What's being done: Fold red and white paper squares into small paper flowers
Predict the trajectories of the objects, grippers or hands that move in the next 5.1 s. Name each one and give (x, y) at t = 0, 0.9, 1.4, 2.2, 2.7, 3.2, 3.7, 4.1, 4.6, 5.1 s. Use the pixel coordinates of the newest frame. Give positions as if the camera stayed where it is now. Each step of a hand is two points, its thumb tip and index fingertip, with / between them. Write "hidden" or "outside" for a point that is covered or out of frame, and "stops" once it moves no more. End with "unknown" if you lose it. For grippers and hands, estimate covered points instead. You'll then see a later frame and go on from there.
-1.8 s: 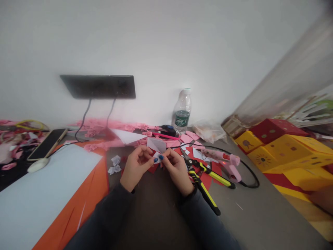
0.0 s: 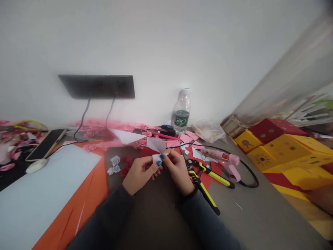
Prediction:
left hand: (161, 162)/(163, 166) (152, 155)/(154, 159) (154, 156)/(155, 162) (158, 160)/(158, 155) (156, 160)/(159, 156) (155, 158)/(157, 155) (156, 159)/(156, 156) (155, 157)/(154, 159) (155, 158)/(154, 155) (156, 156)/(155, 159)
right hand: (160, 154)/(162, 161) (156, 160)/(154, 157) (157, 159)/(156, 159) (161, 156)/(160, 159) (162, 155)/(162, 155) (158, 156)/(161, 159) stops

